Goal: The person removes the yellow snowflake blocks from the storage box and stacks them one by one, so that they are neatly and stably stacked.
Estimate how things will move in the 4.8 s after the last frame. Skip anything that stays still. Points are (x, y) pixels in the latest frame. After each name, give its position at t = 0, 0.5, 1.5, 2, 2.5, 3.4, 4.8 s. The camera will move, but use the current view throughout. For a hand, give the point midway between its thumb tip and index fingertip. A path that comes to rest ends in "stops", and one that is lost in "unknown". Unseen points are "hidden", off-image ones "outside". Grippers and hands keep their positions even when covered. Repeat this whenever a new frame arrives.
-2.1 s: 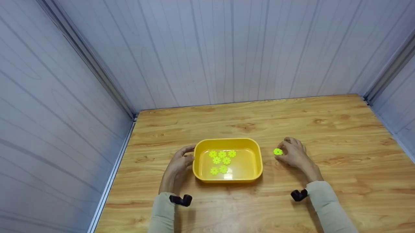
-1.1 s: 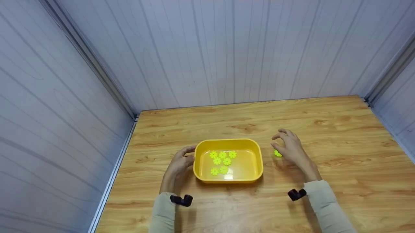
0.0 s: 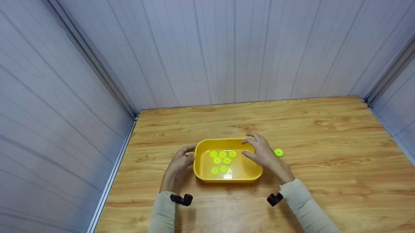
yellow snowflake block: (224, 169) (224, 169) (224, 169) (224, 169) (226, 169) (228, 159) (247, 147)
right hand: (240, 147) (231, 153) (223, 167) (222, 168) (224, 166) (227, 156) (248, 145)

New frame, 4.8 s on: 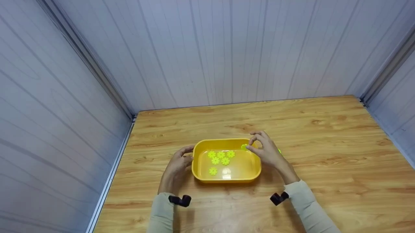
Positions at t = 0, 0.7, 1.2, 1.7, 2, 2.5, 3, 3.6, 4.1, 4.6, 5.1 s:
yellow snowflake block: (245, 147) (260, 142) (269, 142) (274, 147) (275, 150) stops
right hand: (246, 145) (263, 139) (271, 141) (277, 145) (277, 147) (279, 149) (279, 148) (276, 149) (273, 150) (259, 143) (234, 150)

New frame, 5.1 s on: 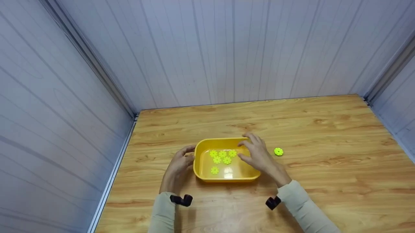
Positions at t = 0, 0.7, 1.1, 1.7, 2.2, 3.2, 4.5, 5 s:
yellow snowflake block: (215, 170) (215, 170) (215, 170) (215, 170) (215, 171) (218, 169) (226, 151) (235, 144)
right hand: (236, 149) (219, 163) (215, 167) (214, 168) (215, 169) (217, 167) (228, 147) (238, 143)

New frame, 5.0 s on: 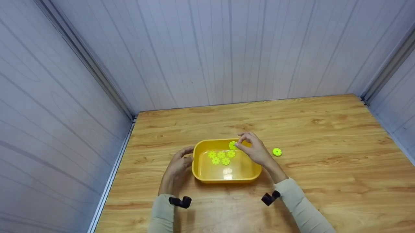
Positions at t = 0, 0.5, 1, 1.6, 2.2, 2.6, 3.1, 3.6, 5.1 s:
yellow snowflake block: (233, 145) (244, 142) (256, 138) (270, 140) (276, 147) stops
right hand: (236, 143) (246, 139) (259, 137) (272, 139) (279, 146) (279, 149) (280, 148) (280, 148) (274, 148)

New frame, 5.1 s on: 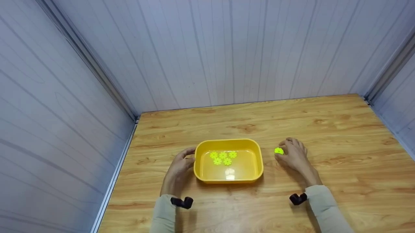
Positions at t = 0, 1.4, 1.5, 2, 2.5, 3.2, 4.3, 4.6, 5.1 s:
yellow snowflake block: (228, 161) (228, 161) (228, 161) (228, 161) (228, 161) (228, 163) (227, 159) (229, 155) (233, 150)
right hand: (276, 148) (238, 147) (235, 149) (228, 155) (226, 161) (227, 162) (225, 158) (227, 155) (232, 150)

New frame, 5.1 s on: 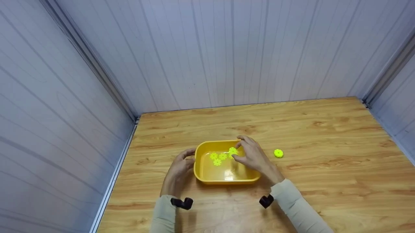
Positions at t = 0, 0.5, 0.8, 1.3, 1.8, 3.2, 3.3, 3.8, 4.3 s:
yellow snowflake block: (233, 151) (242, 146) (248, 144) (258, 142) (269, 142) (278, 151) stops
right hand: (233, 151) (242, 146) (247, 144) (257, 143) (269, 143) (279, 151) (279, 151) (278, 151) (275, 146)

